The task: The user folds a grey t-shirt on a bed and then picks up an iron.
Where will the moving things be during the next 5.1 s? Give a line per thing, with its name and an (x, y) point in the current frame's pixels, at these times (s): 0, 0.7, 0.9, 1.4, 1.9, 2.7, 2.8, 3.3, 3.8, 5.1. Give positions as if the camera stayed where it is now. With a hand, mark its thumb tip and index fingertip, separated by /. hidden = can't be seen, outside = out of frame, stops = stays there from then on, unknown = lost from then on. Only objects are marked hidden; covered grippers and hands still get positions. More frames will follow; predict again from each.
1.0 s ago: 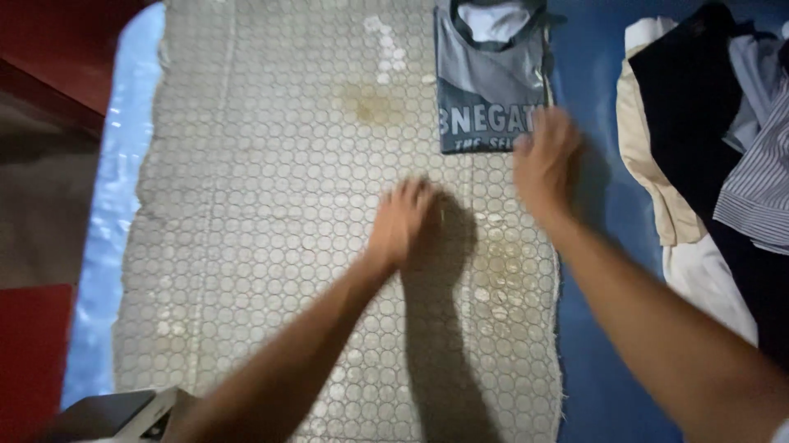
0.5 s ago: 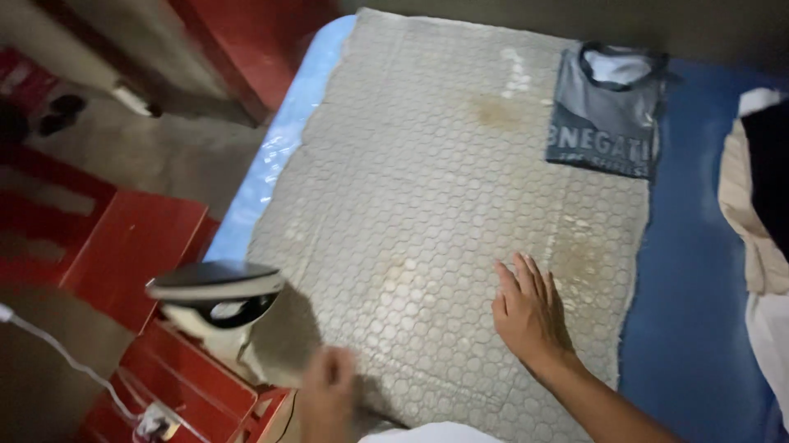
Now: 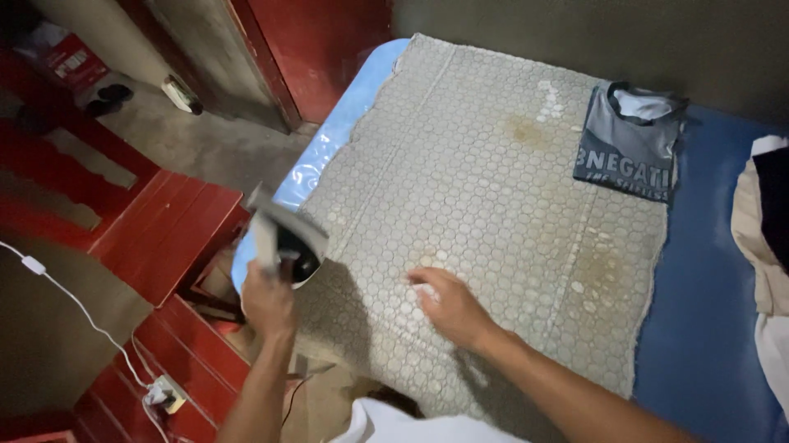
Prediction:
white and black corded iron: (287, 246) (461, 193) (531, 165) (612, 164) (609, 149) (597, 158) (602, 166) (617, 163) (636, 152) (660, 142)
left hand: (289, 257)/(269, 262) (422, 208)/(413, 208) (448, 304)/(453, 313) (426, 361)/(421, 370) (395, 368)/(387, 381) (380, 341)/(375, 355) (378, 341)/(376, 355) (387, 335)/(381, 349) (395, 336)/(389, 353) (413, 329)/(404, 343)
right hand: (422, 289)/(412, 272) (449, 218)/(448, 214) (533, 164)/(534, 169) (619, 127)/(613, 144) (621, 112)/(615, 125) (608, 126)/(603, 142) (616, 131)/(609, 146) (634, 130)/(625, 145) (658, 119)/(647, 131) (682, 105)/(671, 117)

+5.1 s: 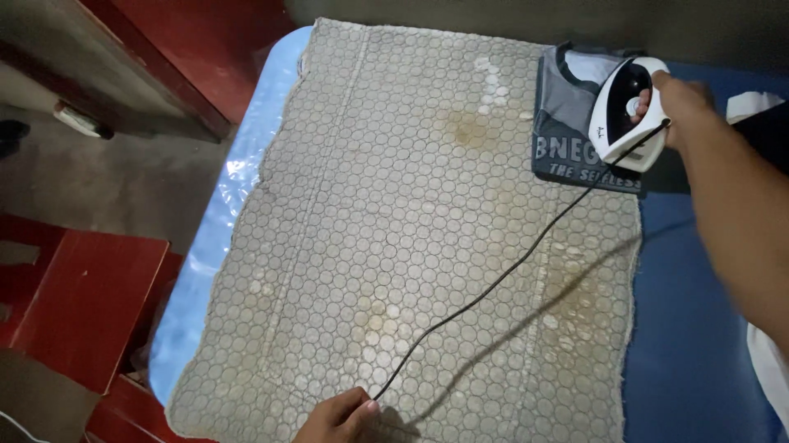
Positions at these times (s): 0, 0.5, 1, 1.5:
white and black corded iron: (630, 113) (605, 141) (592, 151) (568, 132)
left hand: (373, 402)/(366, 419) (359, 409)/(357, 429) stops
right hand: (652, 74)/(640, 90) (628, 109)/(616, 124) (612, 120)/(601, 136) (579, 100)/(573, 117)

